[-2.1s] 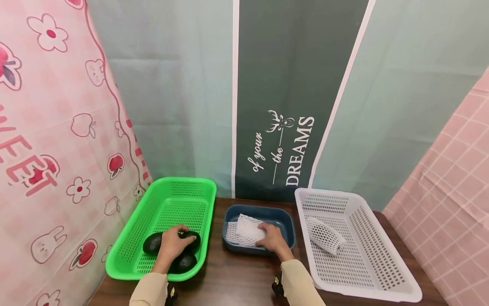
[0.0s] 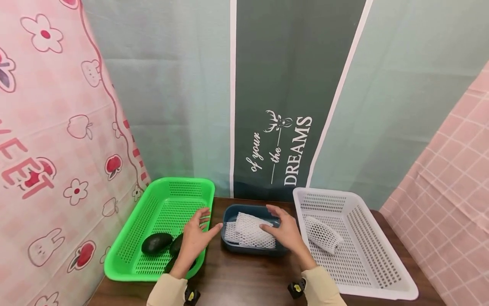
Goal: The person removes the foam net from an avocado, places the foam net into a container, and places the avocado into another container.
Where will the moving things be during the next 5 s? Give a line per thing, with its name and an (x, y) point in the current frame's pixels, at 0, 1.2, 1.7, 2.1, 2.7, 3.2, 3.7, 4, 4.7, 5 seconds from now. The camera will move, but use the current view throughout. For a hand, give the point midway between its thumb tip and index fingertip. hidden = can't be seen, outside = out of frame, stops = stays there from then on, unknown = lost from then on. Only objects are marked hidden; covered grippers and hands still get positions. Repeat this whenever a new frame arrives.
left hand: (220, 218) (264, 230) (279, 234) (288, 240) (301, 250) (308, 255) (316, 262) (318, 263) (324, 266) (325, 264)
right hand: (269, 218) (307, 218) (321, 215) (331, 216) (339, 214) (340, 211) (335, 217) (333, 223) (332, 232) (330, 232)

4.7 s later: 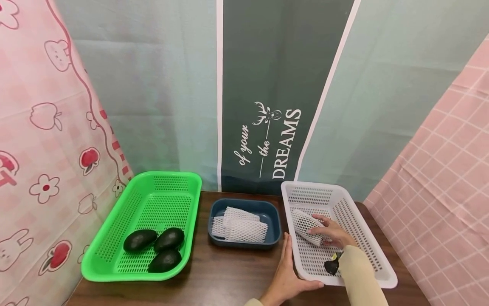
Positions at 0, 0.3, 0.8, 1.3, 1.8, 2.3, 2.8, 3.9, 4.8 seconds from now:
white foam net sleeve: (308, 227) (307, 227) (306, 226) (307, 226) (307, 226) (309, 226) (311, 224) (313, 218) (313, 220)

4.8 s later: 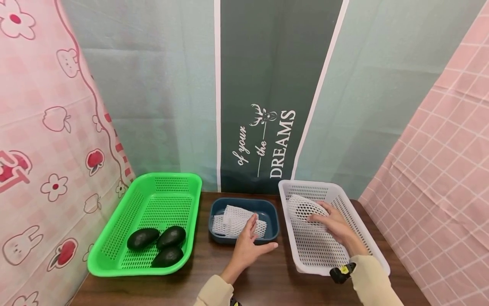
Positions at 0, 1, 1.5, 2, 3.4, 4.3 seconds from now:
white foam net sleeve: (308, 211) (287, 220) (275, 231) (266, 243) (254, 251) (250, 270)
dark avocado: (309, 212) (288, 220) (276, 231) (266, 243) (254, 251) (250, 270)
left hand: (270, 229) (259, 231) (253, 231) (254, 235) (248, 249) (246, 270)
right hand: (316, 213) (295, 221) (283, 232) (273, 243) (272, 245) (267, 267)

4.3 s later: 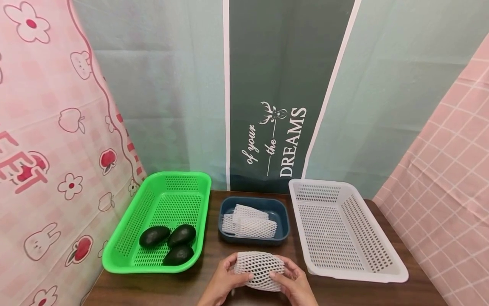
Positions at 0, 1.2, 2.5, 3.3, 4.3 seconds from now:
white foam net sleeve: (260, 270) (255, 278) (258, 278) (266, 277) (267, 279)
dark avocado: (260, 270) (256, 279) (256, 279) (242, 275) (238, 277)
left hand: (256, 270) (250, 280) (249, 281) (246, 277) (239, 280)
right hand: (277, 268) (271, 279) (276, 279) (285, 278) (284, 283)

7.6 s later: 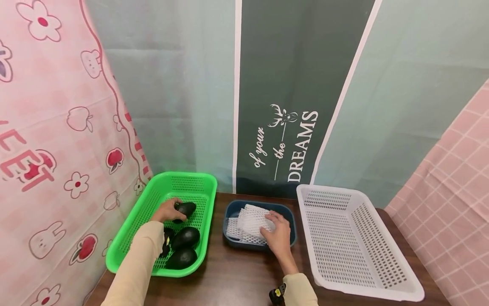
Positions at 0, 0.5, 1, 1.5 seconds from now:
right hand: (268, 224) (262, 226) (260, 229) (260, 230)

